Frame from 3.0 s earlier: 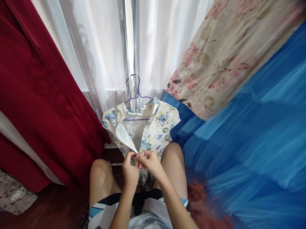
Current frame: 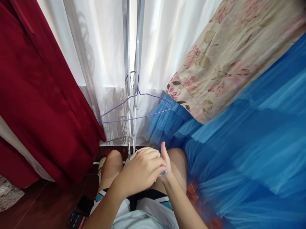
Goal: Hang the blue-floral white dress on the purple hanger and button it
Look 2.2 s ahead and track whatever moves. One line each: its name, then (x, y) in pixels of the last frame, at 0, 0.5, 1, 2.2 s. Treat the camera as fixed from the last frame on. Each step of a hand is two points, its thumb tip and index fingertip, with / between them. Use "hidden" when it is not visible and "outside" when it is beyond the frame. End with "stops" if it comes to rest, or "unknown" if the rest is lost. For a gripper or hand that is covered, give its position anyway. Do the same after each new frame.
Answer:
blue-floral white dress: (145, 156) (138, 201) (136, 194) (131, 141)
left hand: (163, 164)/(167, 171) (137, 176)/(146, 179) (111, 181)/(102, 183) (101, 111)/(106, 111)
right hand: (159, 143)/(152, 156) (146, 221)/(136, 207) (138, 194)/(129, 193) (148, 121)/(148, 122)

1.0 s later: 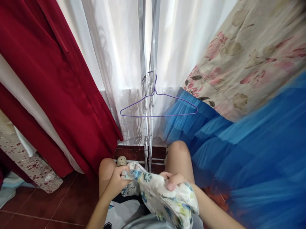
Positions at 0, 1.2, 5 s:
blue-floral white dress: (160, 194) (151, 141) (140, 140)
purple wire hanger: (157, 105) (158, 106) (146, 99)
left hand: (134, 178)/(125, 179) (121, 112)/(125, 112) (134, 155)/(134, 148)
right hand: (162, 193)/(153, 191) (167, 121)/(167, 122) (151, 153)/(154, 153)

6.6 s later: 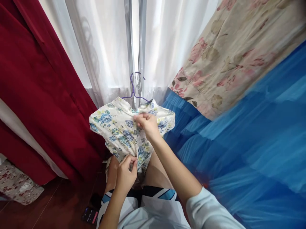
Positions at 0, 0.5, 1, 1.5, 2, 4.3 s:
blue-floral white dress: (132, 135) (134, 135) (133, 131) (146, 141) (134, 166) (135, 141)
left hand: (136, 162)/(138, 164) (128, 129)/(128, 121) (102, 98)/(104, 99) (117, 134)/(119, 135) (159, 180)/(165, 171) (97, 113)/(99, 115)
right hand: (134, 116)/(138, 123) (135, 115)/(138, 120) (137, 127)/(141, 131) (145, 147)/(150, 153) (141, 161)/(138, 163) (170, 113)/(160, 119)

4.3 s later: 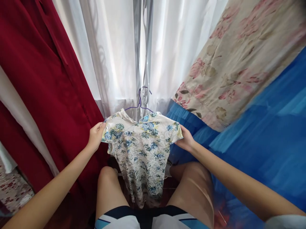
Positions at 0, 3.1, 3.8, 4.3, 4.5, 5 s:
blue-floral white dress: (141, 151) (142, 150) (145, 160) (141, 153) (142, 150) (155, 146)
purple wire hanger: (140, 111) (156, 108) (153, 117) stops
left hand: (106, 123)/(108, 125) (123, 156)/(130, 153) (132, 185)/(132, 180) (130, 194)/(129, 186) (126, 187)/(123, 179) (153, 180)/(154, 181)
right hand: (175, 124)/(166, 130) (177, 127)/(178, 110) (168, 156)/(162, 136) (144, 167)/(146, 171) (149, 172)/(150, 177) (158, 181)/(158, 184)

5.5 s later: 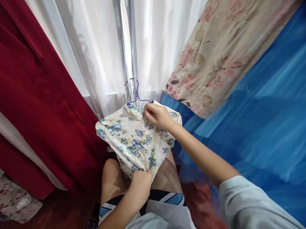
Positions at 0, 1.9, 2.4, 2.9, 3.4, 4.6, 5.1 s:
blue-floral white dress: (139, 140) (159, 135) (155, 163) (154, 198) (141, 156) (140, 145) (145, 144)
purple wire hanger: (138, 103) (138, 103) (138, 103) (138, 103) (138, 103) (144, 103) (137, 104)
left hand: (145, 183)/(150, 176) (146, 138)/(149, 142) (165, 163)/(170, 167) (141, 179)/(153, 182) unknown

